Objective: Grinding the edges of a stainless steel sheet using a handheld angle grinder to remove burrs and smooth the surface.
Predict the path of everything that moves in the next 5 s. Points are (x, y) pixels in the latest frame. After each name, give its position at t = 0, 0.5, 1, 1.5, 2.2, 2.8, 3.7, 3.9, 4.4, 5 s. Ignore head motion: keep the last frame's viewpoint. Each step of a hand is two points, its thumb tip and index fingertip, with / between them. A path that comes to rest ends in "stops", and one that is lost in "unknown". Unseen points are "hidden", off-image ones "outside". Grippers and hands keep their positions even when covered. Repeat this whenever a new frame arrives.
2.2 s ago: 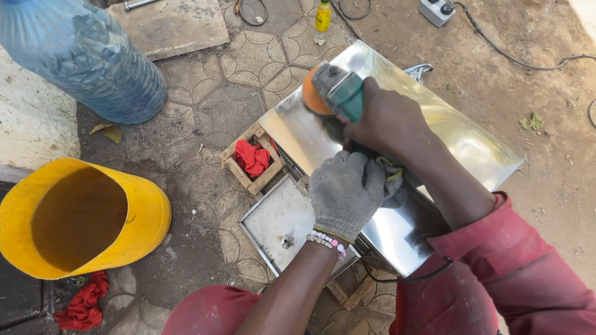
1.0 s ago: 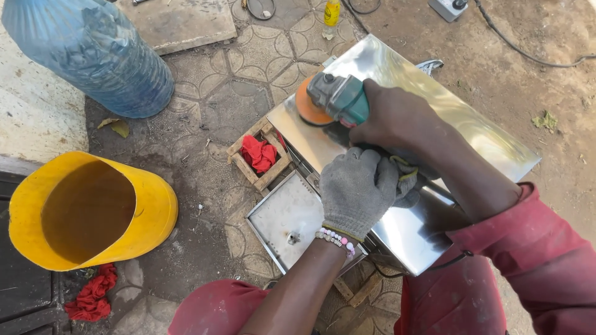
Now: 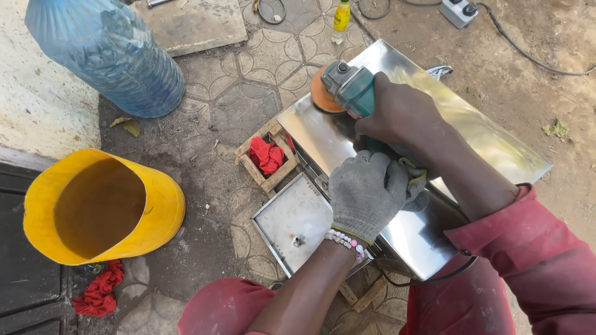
teal angle grinder with orange disc: (356, 91) (355, 92) (349, 98) (352, 92) (379, 73) (382, 66) (397, 65) (380, 96) (371, 87) (385, 57)
right hand: (354, 126)/(378, 93) (354, 129)/(376, 94) (350, 136)/(371, 97) (354, 132)/(376, 96) (376, 114)/(393, 79) (377, 104)/(398, 75) (388, 107)/(415, 78) (381, 134)/(400, 97) (372, 128)/(393, 89) (377, 93)/(399, 69)

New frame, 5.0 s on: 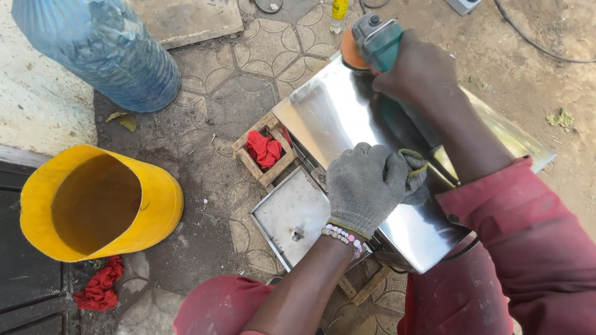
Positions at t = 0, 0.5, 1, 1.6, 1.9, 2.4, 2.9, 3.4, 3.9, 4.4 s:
teal angle grinder with orange disc: (384, 47) (377, 56) (370, 80) (365, 90) (372, 66) (367, 77) (389, 32) (331, 75) (438, 56) (545, 195)
loose grey work glove with yellow cuff: (414, 174) (415, 174) (416, 173) (417, 175) (418, 176) (419, 179) (419, 182) (414, 190) (409, 188) (406, 183)
left hand: (394, 156)/(382, 170) (393, 156)/(382, 170) (394, 157)/(382, 172) (395, 157)/(387, 170) (397, 158)/(384, 173) (397, 159)/(386, 171) (398, 165)/(384, 177) (392, 171)/(382, 186) (382, 176)/(379, 189) (390, 169)/(374, 186)
right hand: (376, 85)/(398, 60) (373, 97)/(396, 67) (370, 120)/(393, 83) (364, 130)/(386, 92) (368, 109)/(392, 77) (367, 114)/(389, 74) (380, 73)/(404, 44) (339, 111)/(349, 69) (433, 95)/(456, 68) (527, 237)/(556, 199)

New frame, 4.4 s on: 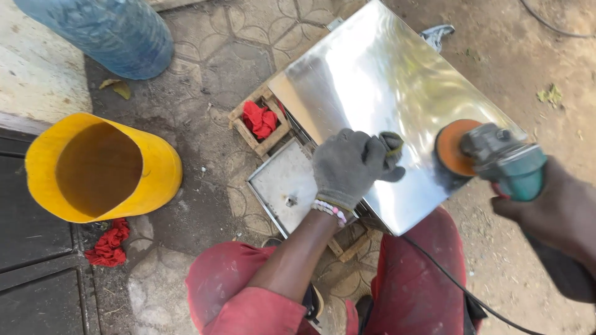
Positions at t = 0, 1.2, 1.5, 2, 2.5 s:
teal angle grinder with orange disc: (514, 167) (457, 212) (483, 185) (448, 212) (454, 126)
loose grey work glove with yellow cuff: (391, 154) (381, 137) (381, 139) (380, 139) (361, 122)
left hand: (378, 141)/(363, 157) (361, 125)/(356, 143) (361, 126)/(356, 141) (360, 123)/(355, 139) (337, 108)/(346, 127)
right hand: (493, 205)/(524, 172) (452, 249)/(482, 219) (472, 220)/(502, 194) (447, 244)/(468, 213) (438, 162)/(473, 142)

